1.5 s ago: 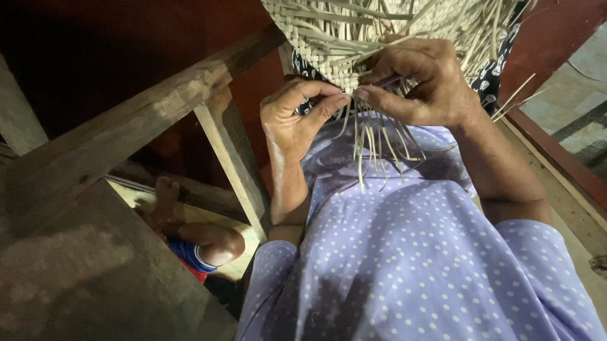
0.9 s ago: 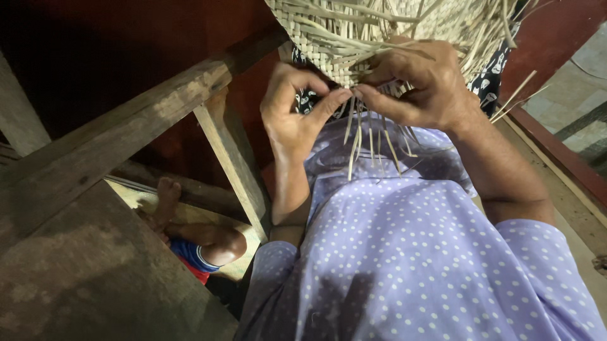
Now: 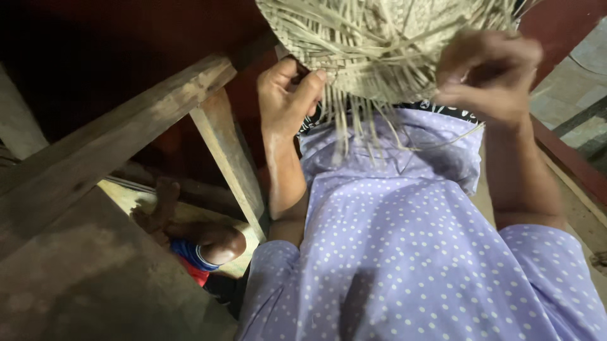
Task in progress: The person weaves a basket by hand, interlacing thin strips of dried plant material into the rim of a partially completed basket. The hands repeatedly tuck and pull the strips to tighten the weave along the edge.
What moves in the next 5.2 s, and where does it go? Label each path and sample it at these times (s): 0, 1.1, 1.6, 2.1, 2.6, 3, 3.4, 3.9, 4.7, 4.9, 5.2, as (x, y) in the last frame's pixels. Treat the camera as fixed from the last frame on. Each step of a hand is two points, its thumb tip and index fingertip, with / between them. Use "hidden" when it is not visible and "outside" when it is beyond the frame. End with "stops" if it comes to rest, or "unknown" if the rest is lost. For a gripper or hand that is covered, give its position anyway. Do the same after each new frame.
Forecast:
woven straw basket: (384, 40) (389, 28) (390, 26) (387, 18) (462, 14) outside outside (389, 7) (389, 10) (394, 10) (386, 12)
left hand: (322, 72)/(306, 96) (334, 74)/(334, 74) (324, 78)/(332, 85) (330, 85)/(336, 91) (349, 89)/(348, 91) (243, 12)/outside outside outside outside (297, 55)/(289, 55) (325, 109)/(332, 107)
right hand: (433, 95)/(450, 85) (354, 69)/(373, 70) (352, 69)/(373, 73) (348, 80)/(369, 76) (403, 119)/(414, 120) (370, 105)/(385, 99) (343, 104)/(361, 99) (347, 103)/(362, 99) (352, 104)/(365, 98) (353, 100)/(364, 90) (362, 104)/(369, 87)

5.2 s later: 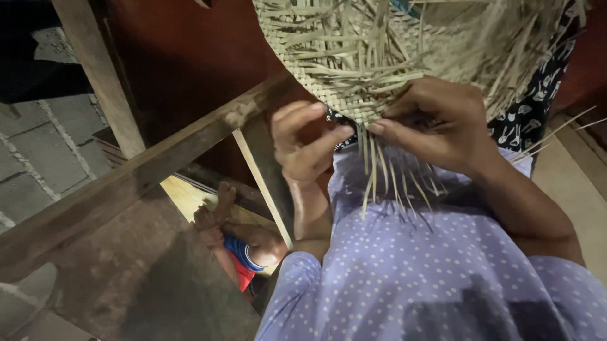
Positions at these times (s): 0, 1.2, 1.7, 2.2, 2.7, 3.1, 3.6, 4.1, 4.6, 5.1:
woven straw basket: (403, 47) (411, 48) (411, 50) (409, 46) (414, 55) (408, 61) (358, 63) (404, 59) stops
left hand: (343, 134)/(351, 131) (353, 150)/(351, 144) (364, 132)/(351, 124) (361, 135)/(347, 127) (375, 139)/(364, 130) (363, 130)/(357, 128) (331, 132)/(325, 129) (358, 118)/(348, 123) (358, 116)/(353, 119) (354, 115)/(351, 127)
right hand: (378, 131)/(386, 115) (369, 128)/(381, 121) (368, 127)/(384, 122) (365, 134)/(382, 127) (369, 126)/(387, 123) (369, 124)/(367, 113) (377, 122)/(404, 119) (386, 117)/(394, 110) (382, 111)/(400, 112) (381, 108)/(391, 111)

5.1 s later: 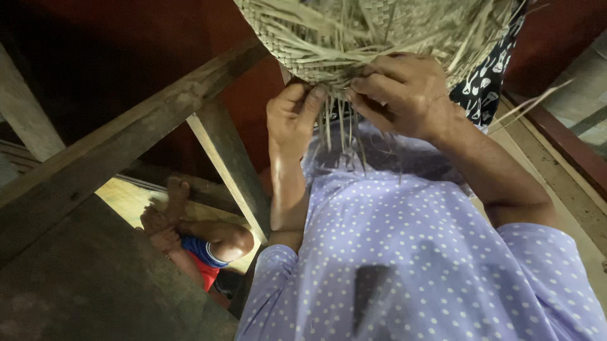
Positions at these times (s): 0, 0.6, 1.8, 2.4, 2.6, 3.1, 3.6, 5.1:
woven straw basket: (372, 33) (375, 33) (372, 22) outside outside (367, 8) outside outside
left hand: (321, 95)/(319, 108) (315, 91)/(321, 102) (328, 97)/(328, 98) (320, 96)/(323, 103) (313, 111)/(316, 111) (317, 105)/(322, 113) (323, 104)/(332, 102) (345, 128)/(336, 122)
right hand: (350, 86)/(360, 88) (338, 94)/(351, 88) (344, 84)/(358, 90) (350, 95)/(359, 93) (333, 102)/(345, 98) (332, 99)/(334, 90) (340, 96)/(342, 87) (343, 97)/(353, 89)

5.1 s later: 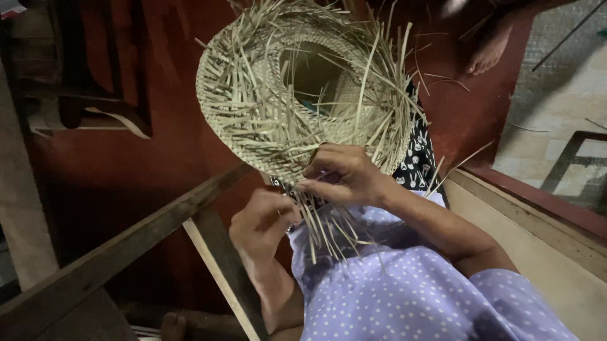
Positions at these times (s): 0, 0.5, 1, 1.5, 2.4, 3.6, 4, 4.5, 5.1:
woven straw basket: (305, 93) (305, 91) (304, 94) (303, 101) (301, 95) (297, 119) (303, 119) stops
left hand: (307, 210)/(299, 207) (296, 194)/(287, 191) (294, 194)/(287, 193) (294, 195)/(288, 195) (303, 194)/(288, 193) (285, 180)/(283, 181) (278, 179)/(285, 192) (279, 177)/(285, 189) (282, 174)/(285, 186)
right hand: (301, 187)/(308, 180) (296, 186)/(308, 182) (301, 188)/(310, 185) (300, 190)/(309, 187) (303, 193)/(307, 185) (347, 183)/(350, 176) (306, 172)/(313, 172) (308, 170)/(316, 171) (303, 173)/(311, 172)

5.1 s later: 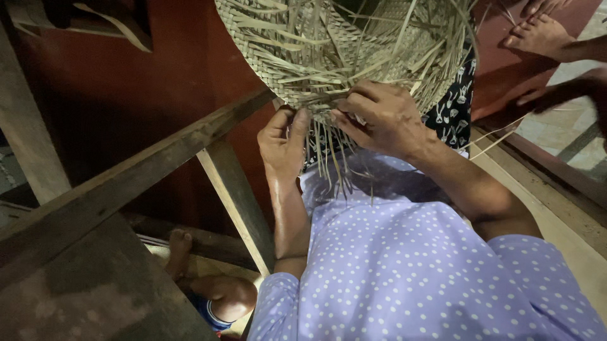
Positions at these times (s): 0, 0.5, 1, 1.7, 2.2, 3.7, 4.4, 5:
woven straw basket: (343, 47) (346, 46) (345, 49) (341, 53) (342, 53) (344, 52) (345, 51) (345, 62)
left hand: (309, 111)/(310, 124) (309, 113)/(312, 130) (310, 121)/(313, 131) (317, 133)/(319, 133) (310, 128)/(319, 128) (323, 130)/(306, 128) (328, 125)/(310, 118) (309, 119)/(280, 142)
right hand: (333, 112)/(343, 112) (333, 107)/(340, 114) (341, 115)/(348, 116) (331, 131)/(345, 123) (329, 125)/(340, 121) (335, 126)/(339, 125) (328, 128)/(335, 118) (357, 111)/(393, 96)

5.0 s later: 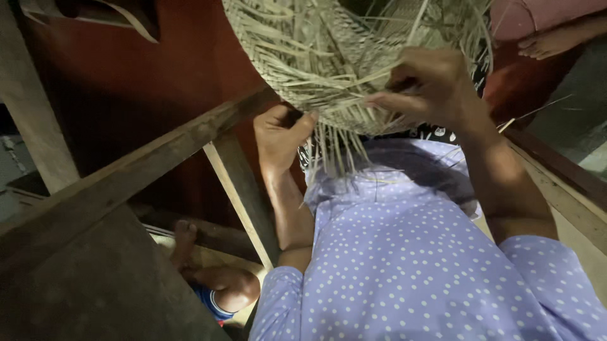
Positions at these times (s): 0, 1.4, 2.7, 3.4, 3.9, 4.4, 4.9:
left hand: (315, 113)/(285, 136) (309, 108)/(314, 121) (322, 109)/(321, 115) (319, 135)/(323, 133) (335, 145)/(329, 140) (321, 155)/(319, 153) (318, 119)/(314, 118)
right hand: (364, 106)/(401, 90) (333, 97)/(344, 103) (335, 108)/(346, 104) (333, 125)/(348, 118) (331, 115)/(344, 111) (331, 111)/(348, 106) (329, 112)/(353, 110)

